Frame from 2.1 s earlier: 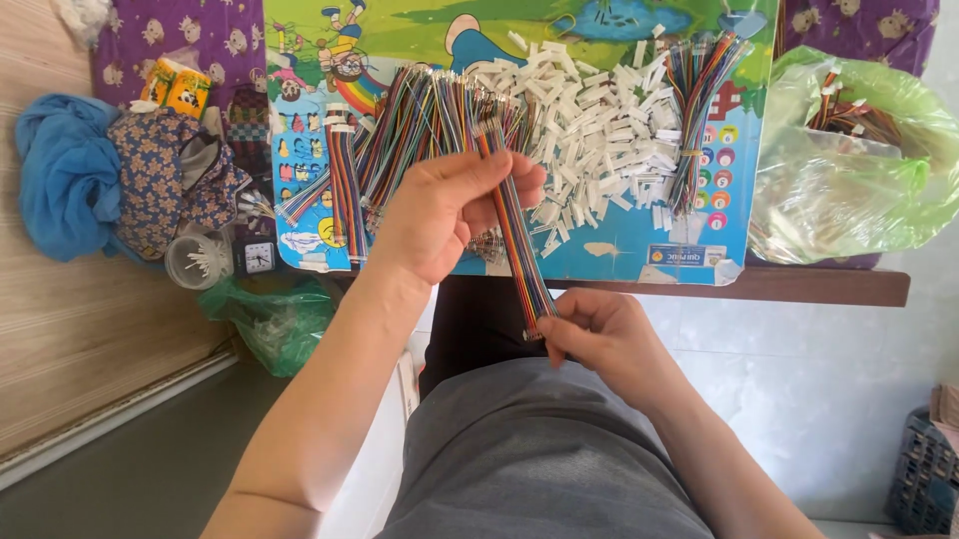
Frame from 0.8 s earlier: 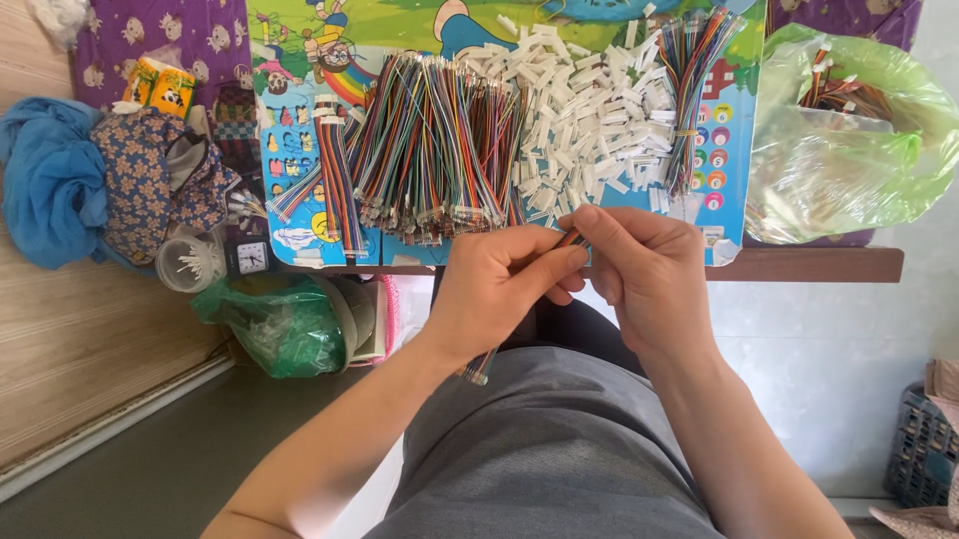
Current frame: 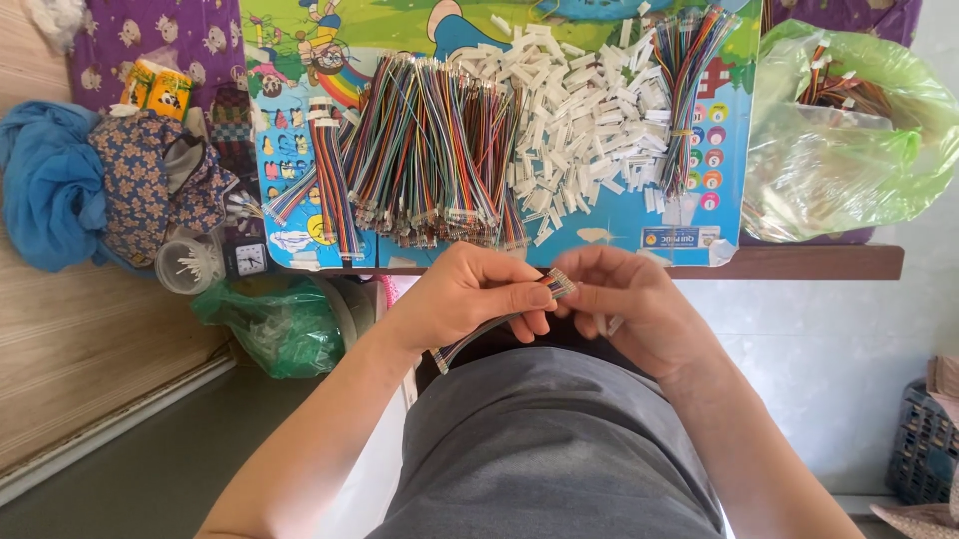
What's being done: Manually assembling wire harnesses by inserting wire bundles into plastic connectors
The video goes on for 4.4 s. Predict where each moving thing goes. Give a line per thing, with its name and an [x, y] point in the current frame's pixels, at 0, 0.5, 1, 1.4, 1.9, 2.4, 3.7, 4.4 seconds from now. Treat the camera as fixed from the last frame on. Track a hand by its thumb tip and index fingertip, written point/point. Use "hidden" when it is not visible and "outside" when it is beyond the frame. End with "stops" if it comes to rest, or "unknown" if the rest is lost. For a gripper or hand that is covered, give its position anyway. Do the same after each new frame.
multicolored wire bundle: [498, 319] [494, 316] [501, 315] [482, 323] [477, 321] [468, 321] [469, 296] [470, 308]
white plastic connector: [580, 285] [574, 305] [578, 291] [580, 293] [577, 296] [568, 297] [563, 275] [561, 283]
handful of white plastic connectors: [608, 323] [620, 325] [632, 327] [643, 329] [644, 331] hidden hidden hidden
left hand: [554, 300]/[557, 310] [562, 323]/[556, 334] [566, 307]/[565, 318] [556, 318]/[553, 325] [555, 317]/[551, 323] [548, 314]/[550, 320] [542, 276]/[545, 279] [545, 275]/[531, 288]
right hand: [566, 298]/[555, 270] [566, 289]/[551, 287] [574, 282]/[554, 272] [587, 300]/[565, 280] [586, 303]/[560, 282] [576, 307]/[564, 287] [557, 277]/[557, 269] [561, 288]/[556, 277]

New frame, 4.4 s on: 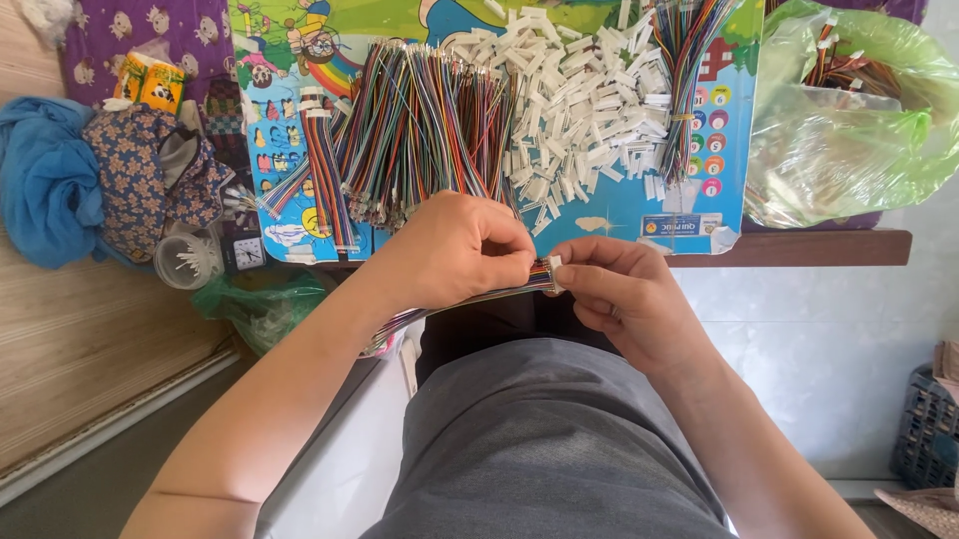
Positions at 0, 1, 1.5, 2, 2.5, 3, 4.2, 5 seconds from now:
multicolored wire bundle: [462, 299] [462, 296] [464, 269] [456, 254] [463, 230] [455, 239] [453, 260] [447, 255]
white plastic connector: [554, 273] [564, 270] [563, 259] [559, 258] [573, 246] [565, 249] [549, 257] [548, 251]
left hand: [537, 265]/[524, 279] [537, 265]/[539, 278] [551, 251]/[536, 268] [538, 267]/[534, 284] [544, 258]/[546, 246] [552, 258]/[539, 260] [531, 264]/[530, 288] [525, 259]/[514, 276]
right hand: [554, 278]/[549, 267] [564, 274]/[559, 263] [556, 267]/[552, 258] [554, 262]/[553, 254] [575, 255]/[568, 249] [566, 253]/[560, 250] [545, 265]/[542, 261] [545, 260]/[545, 253]

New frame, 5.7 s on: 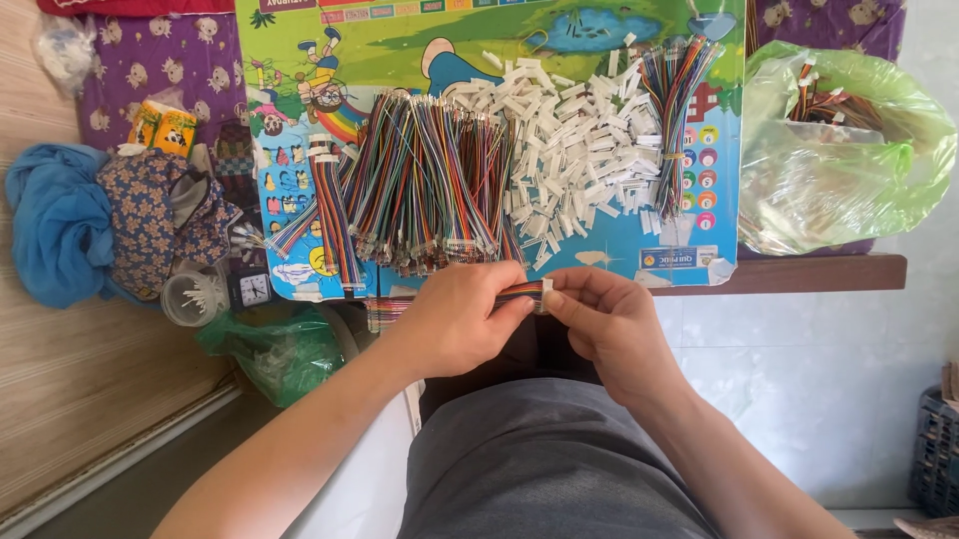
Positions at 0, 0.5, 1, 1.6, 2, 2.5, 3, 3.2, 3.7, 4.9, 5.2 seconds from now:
multicolored wire bundle: [456, 304] [316, 228] [323, 213] [333, 216] stops
white plastic connector: [547, 293] [310, 157] [313, 147] [327, 150] stops
multicolored wire bundle: hidden hidden [463, 189] [543, 190] [519, 213] [536, 328] [526, 340] stops
left hand: [529, 305]/[516, 308] [306, 174]/[317, 179] [310, 179]/[292, 162] [558, 261]/[552, 256] [559, 248]/[564, 255] [578, 277]/[578, 284] [580, 292]/[578, 310] [579, 302]/[572, 316] [577, 308]/[575, 321] [582, 296]/[585, 306] [574, 297]/[580, 304]
right hand: [544, 296]/[544, 288] [503, 246]/[501, 232] [497, 233]/[500, 247] [551, 295]/[538, 302] [543, 308]/[547, 334] [600, 250]/[574, 283] [577, 249]/[543, 252] [563, 253]/[547, 258] [571, 263]/[553, 267] [575, 256]/[564, 264] [578, 243]/[548, 256]

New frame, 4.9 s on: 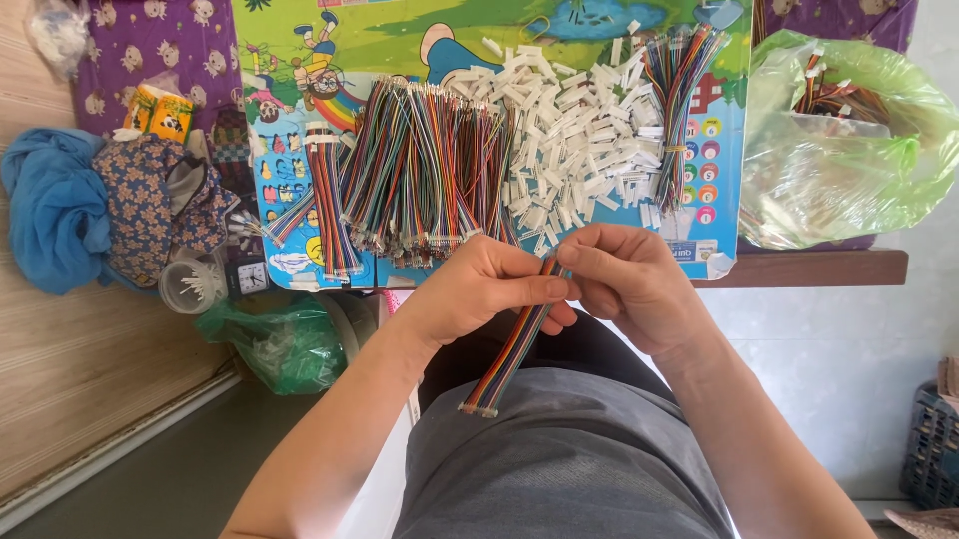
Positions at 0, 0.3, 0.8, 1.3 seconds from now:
right hand: [567, 253]/[556, 260] [570, 240]/[540, 252] [597, 251]/[543, 255] [561, 242]/[550, 243]

